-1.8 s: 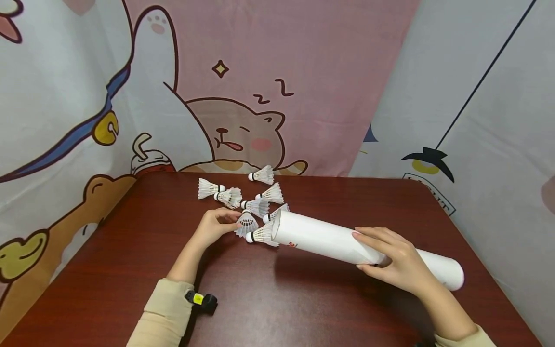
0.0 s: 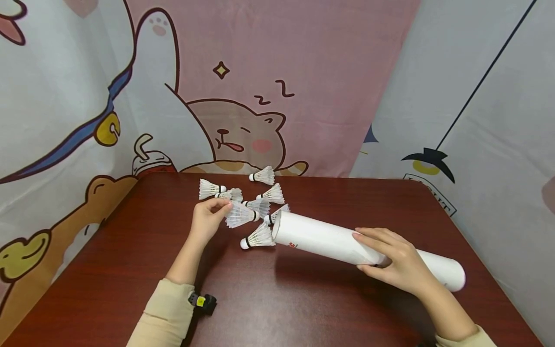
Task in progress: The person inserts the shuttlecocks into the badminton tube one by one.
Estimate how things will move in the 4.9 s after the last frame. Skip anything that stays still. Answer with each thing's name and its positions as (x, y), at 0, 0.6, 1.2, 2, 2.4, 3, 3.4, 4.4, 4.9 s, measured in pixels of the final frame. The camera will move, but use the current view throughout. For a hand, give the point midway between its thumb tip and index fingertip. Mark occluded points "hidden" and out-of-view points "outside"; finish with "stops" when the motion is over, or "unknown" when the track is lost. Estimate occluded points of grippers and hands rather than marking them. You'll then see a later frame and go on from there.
white shuttlecock: (241, 215) (256, 218) (267, 225) (272, 232) hidden hidden hidden hidden hidden
left hand: (237, 205) (251, 206) (267, 215) (279, 226) (282, 231) (281, 226) (271, 218) (235, 198) (235, 196)

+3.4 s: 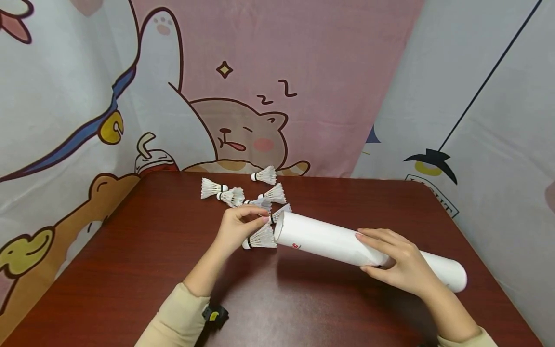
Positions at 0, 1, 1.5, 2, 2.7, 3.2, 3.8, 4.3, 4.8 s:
white shuttlecock: (232, 197) (232, 197) (234, 197) (234, 197) (228, 200) (235, 193) (255, 203) (274, 217) (279, 223)
left hand: (273, 218) (237, 197) (237, 195) (236, 196) (226, 193) (231, 187) (249, 193) (276, 206) (288, 214)

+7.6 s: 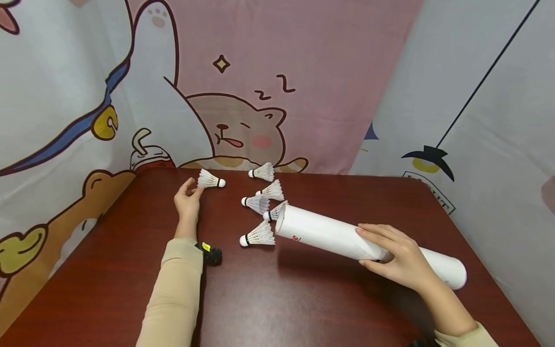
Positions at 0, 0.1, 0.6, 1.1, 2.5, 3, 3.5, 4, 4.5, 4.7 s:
white shuttlecock: (210, 180) (210, 180) (211, 180) (213, 185) (269, 188) (280, 204) (282, 211) hidden hidden hidden
left hand: (202, 182) (203, 182) (207, 186) (209, 189) (259, 196) (273, 213) (284, 223) (288, 230) (289, 235) (286, 228)

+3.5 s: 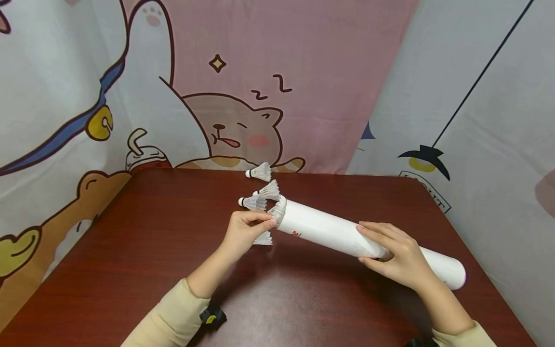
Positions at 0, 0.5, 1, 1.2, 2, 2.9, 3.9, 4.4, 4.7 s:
white shuttlecock: (254, 202) (254, 202) (254, 202) (254, 202) (254, 202) (257, 204) (243, 198) (256, 205) (267, 214)
left hand: (281, 223) (285, 230) (286, 235) (283, 228) (258, 196) (260, 201) (238, 190) (252, 194) (266, 202)

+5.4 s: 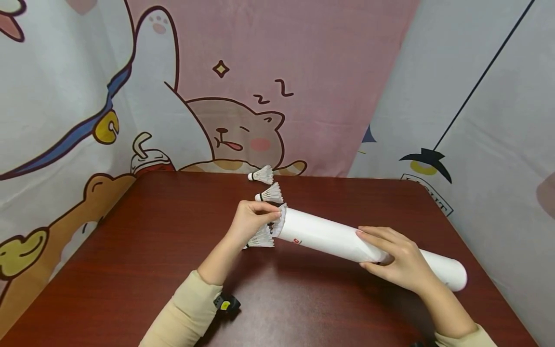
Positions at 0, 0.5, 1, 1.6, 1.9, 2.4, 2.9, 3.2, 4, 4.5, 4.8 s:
white shuttlecock: (261, 239) (261, 239) (261, 239) (261, 239) (261, 239) (256, 239) (260, 246) (263, 244) (272, 200) (286, 208) (287, 212)
left hand: (287, 214) (289, 219) (288, 215) (274, 211) (271, 219) (269, 227) (264, 231) (264, 232) (264, 198) (284, 211) (289, 218)

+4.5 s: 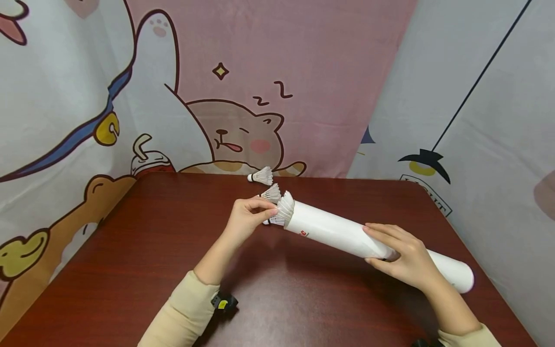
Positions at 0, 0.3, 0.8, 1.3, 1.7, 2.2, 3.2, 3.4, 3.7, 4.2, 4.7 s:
white badminton tube: (379, 247) (380, 247) (379, 249) (373, 250) (376, 248) (387, 241) stops
left hand: (283, 211) (288, 218) (293, 228) (291, 233) (291, 226) (278, 207) (277, 188) (279, 186) (285, 186) (280, 189) (271, 187)
right hand: (374, 246) (373, 246) (369, 248) (366, 250) (370, 247) (382, 240) stops

